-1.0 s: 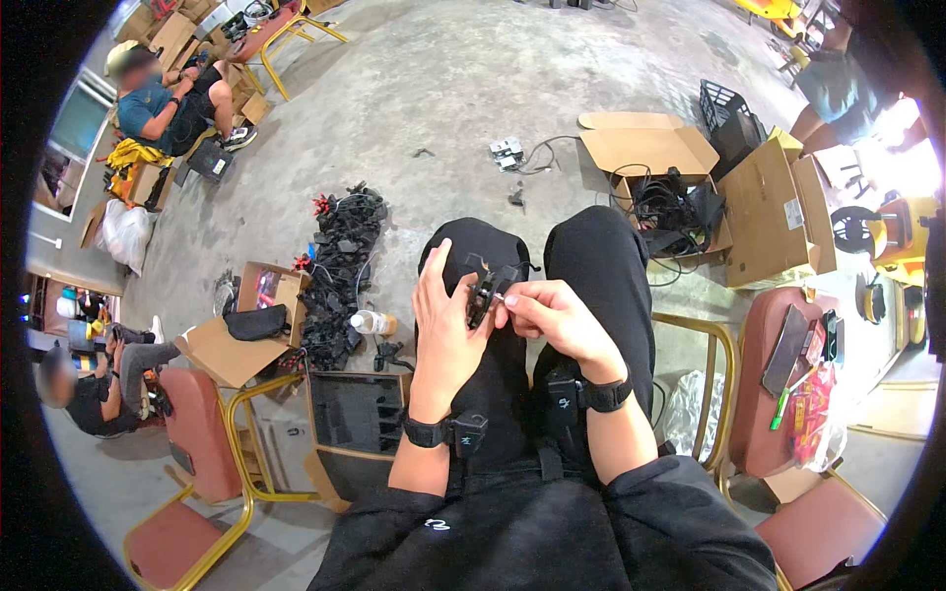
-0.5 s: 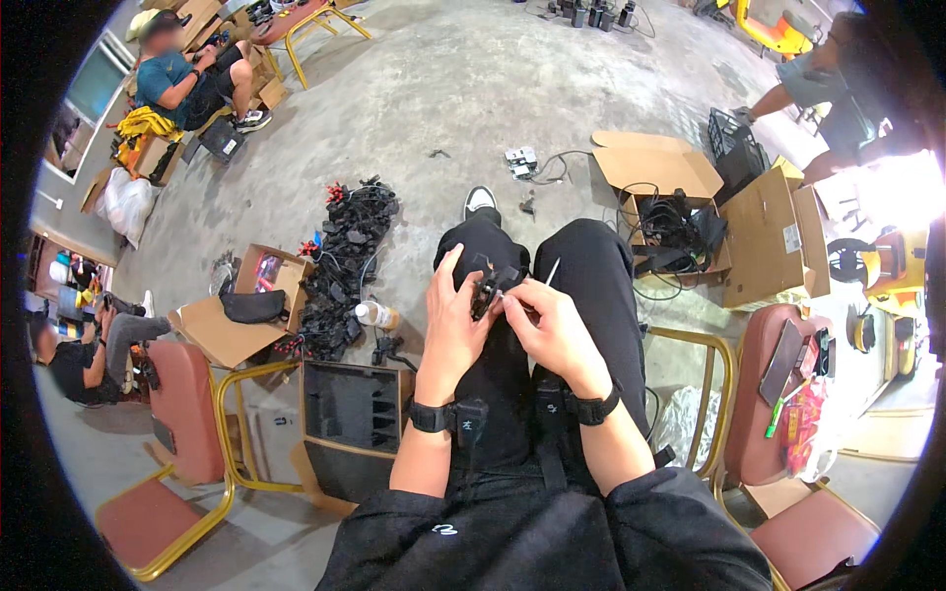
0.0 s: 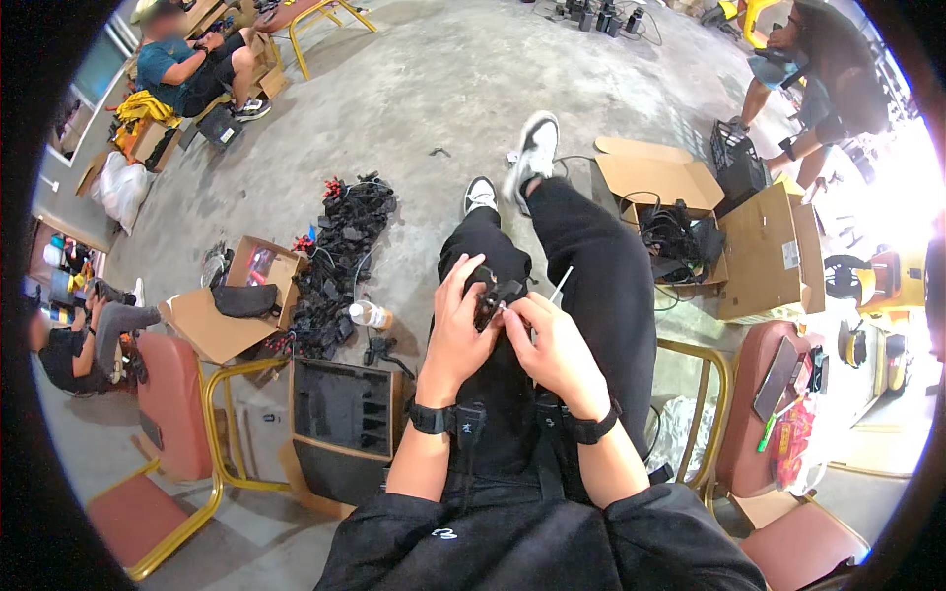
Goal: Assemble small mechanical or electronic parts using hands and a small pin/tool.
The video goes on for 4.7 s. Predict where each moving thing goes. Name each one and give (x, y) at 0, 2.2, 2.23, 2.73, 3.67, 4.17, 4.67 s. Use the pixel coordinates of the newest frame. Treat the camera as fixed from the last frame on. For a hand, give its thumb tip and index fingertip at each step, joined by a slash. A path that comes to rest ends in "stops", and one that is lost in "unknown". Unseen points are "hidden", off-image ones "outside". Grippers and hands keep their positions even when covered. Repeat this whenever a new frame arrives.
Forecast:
small black plastic bracket assembly: (492, 297) (516, 286) stops
silver L-shaped hex key: (556, 291) (531, 293) (531, 293) (530, 293) (531, 292) (573, 274) (528, 293)
left hand: (495, 312)/(488, 275) (516, 298)/(521, 267) stops
right hand: (509, 317)/(509, 312) (534, 299)/(530, 317) (533, 300)/(529, 317) (535, 301)/(529, 314) (539, 291)/(532, 316) (536, 297)/(537, 294) (533, 297)/(527, 310)

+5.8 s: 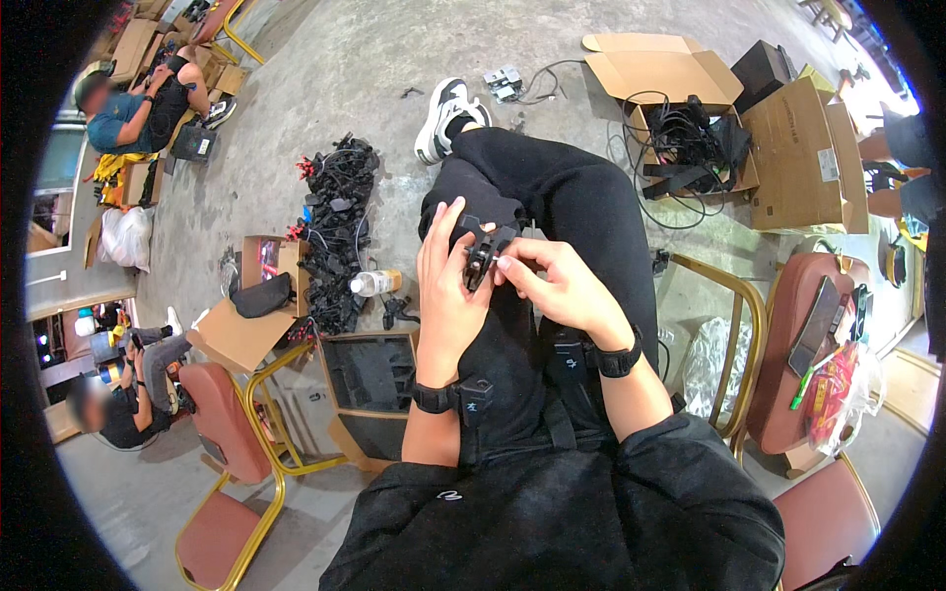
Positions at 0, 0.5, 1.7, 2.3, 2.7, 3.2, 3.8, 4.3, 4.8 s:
silver L-shaped hex key: (537, 234) (539, 232) (537, 233) (540, 233) (500, 256) (519, 249) (543, 241) stops

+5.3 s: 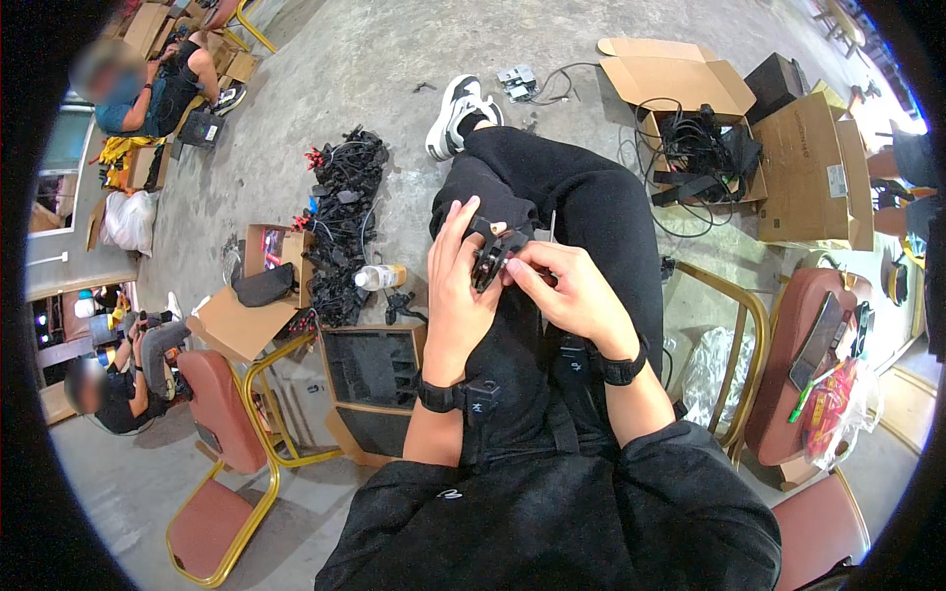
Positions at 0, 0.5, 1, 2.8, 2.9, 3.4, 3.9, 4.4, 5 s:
small black plastic bracket assembly: (495, 253) (494, 253) (488, 252) (501, 183) (513, 190) (568, 277) (615, 361) (454, 229) (469, 237)
silver L-shaped hex key: (551, 239) (555, 236) (550, 240) (604, 216) (611, 229) (735, 243) (889, 278) (548, 241) (491, 264)
left hand: (501, 264)/(498, 231) (498, 265)/(502, 234) (492, 265)/(495, 237) (515, 205)/(511, 170) (531, 213)/(528, 177) (635, 330)/(656, 315) (617, 392)/(646, 361) (489, 228)/(466, 191) (501, 244)/(491, 209)
right hand: (515, 269)/(518, 271) (513, 273)/(517, 271) (507, 272)/(508, 268) (540, 241)/(535, 220) (555, 239)/(553, 215) (240, 248)/(194, 135) (891, 309)/(909, 236) (569, 250)/(561, 228) (510, 275)/(510, 266)

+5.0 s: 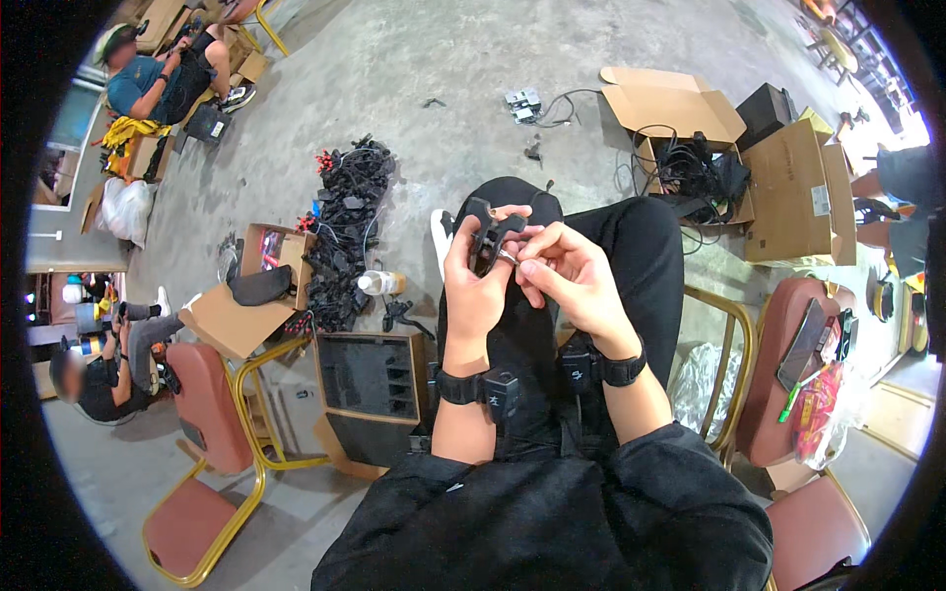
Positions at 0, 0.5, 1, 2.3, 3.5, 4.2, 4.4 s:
small black plastic bracket assembly: (489, 235) (506, 234) (505, 226) (510, 232) (501, 219) (509, 221) (509, 223)
silver L-shaped hex key: (511, 259) (525, 250) (584, 234) (578, 221) (576, 227) (561, 228) (560, 236)
left hand: (518, 244)/(511, 211) (520, 246)/(524, 216) (522, 237)/(519, 208) (538, 234)/(527, 214) (483, 218)/(513, 207) (490, 222)/(519, 214) (490, 223)/(520, 216)
right hand: (528, 269)/(529, 261) (535, 259)/(540, 246) (532, 253)/(536, 233) (569, 238)/(597, 194) (570, 238)/(553, 232) (547, 242)/(547, 227) (543, 243)/(540, 237)

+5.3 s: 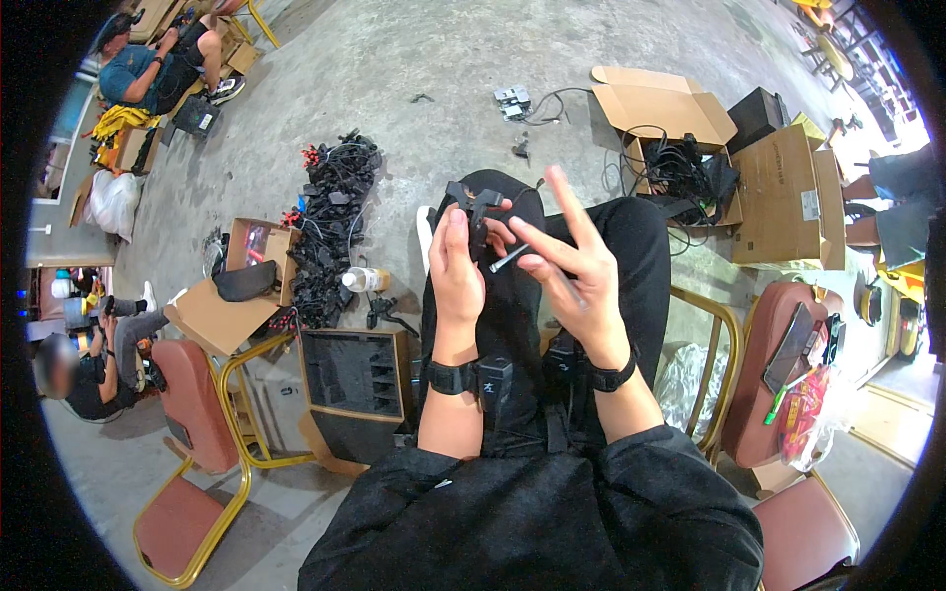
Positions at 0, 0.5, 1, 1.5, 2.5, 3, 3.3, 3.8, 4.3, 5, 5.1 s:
silver L-shaped hex key: (511, 256) (620, 262) (629, 257) (631, 264) (642, 219) (558, 241) (545, 250) (546, 244) (540, 235) (548, 215) (554, 211)
left hand: (453, 212)/(498, 203) (443, 210)/(494, 201) (439, 211)/(491, 199) (437, 211)/(488, 201) (436, 211)/(488, 203) (447, 210)/(495, 206) (462, 214)/(505, 209) (512, 238)/(513, 215) (496, 231)/(499, 208) stops
right hand: (520, 263)/(516, 222) (637, 254)/(606, 208) (642, 237)/(641, 220) (636, 236)/(630, 190) (641, 203)/(616, 202) (533, 247)/(525, 245) (520, 263)/(514, 273) (531, 247)/(525, 269) (528, 259)/(513, 244) (539, 239)/(550, 194) (532, 248)/(541, 207)

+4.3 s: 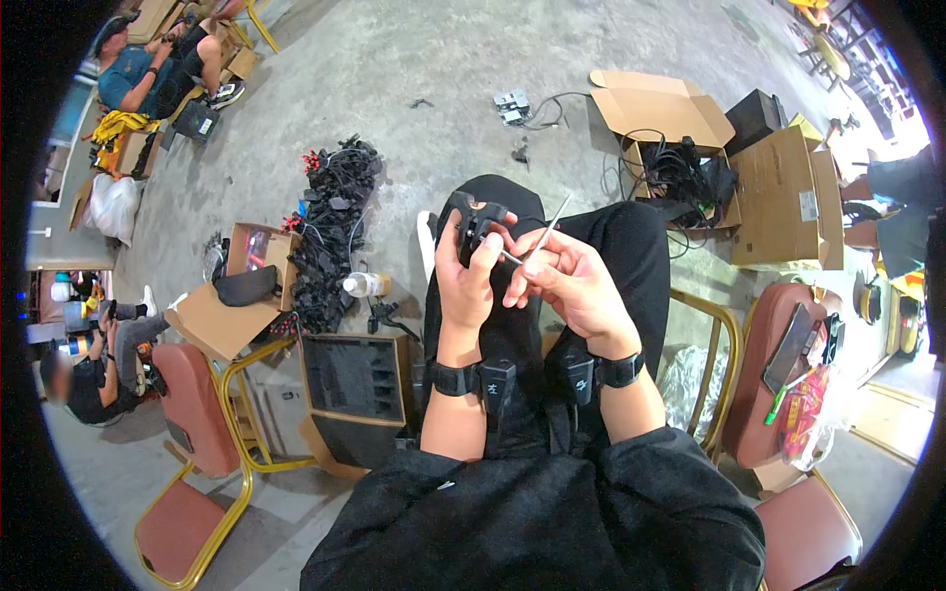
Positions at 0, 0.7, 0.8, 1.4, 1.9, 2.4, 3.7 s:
silver L-shaped hex key: (541, 241) (549, 220) (555, 217) (518, 244) (515, 246) (541, 239) (544, 236)
left hand: (497, 237)/(501, 214) (502, 234)/(506, 215) (500, 234)/(506, 215) (459, 224)/(494, 210) (455, 220)/(492, 207) (474, 229)/(501, 193) (514, 224)/(504, 202)
right hand: (530, 264)/(515, 250) (540, 245)/(551, 200) (533, 253)/(541, 213) (527, 257)/(524, 242) (524, 259)/(521, 239) (531, 260)/(527, 237) (536, 260)/(530, 233)

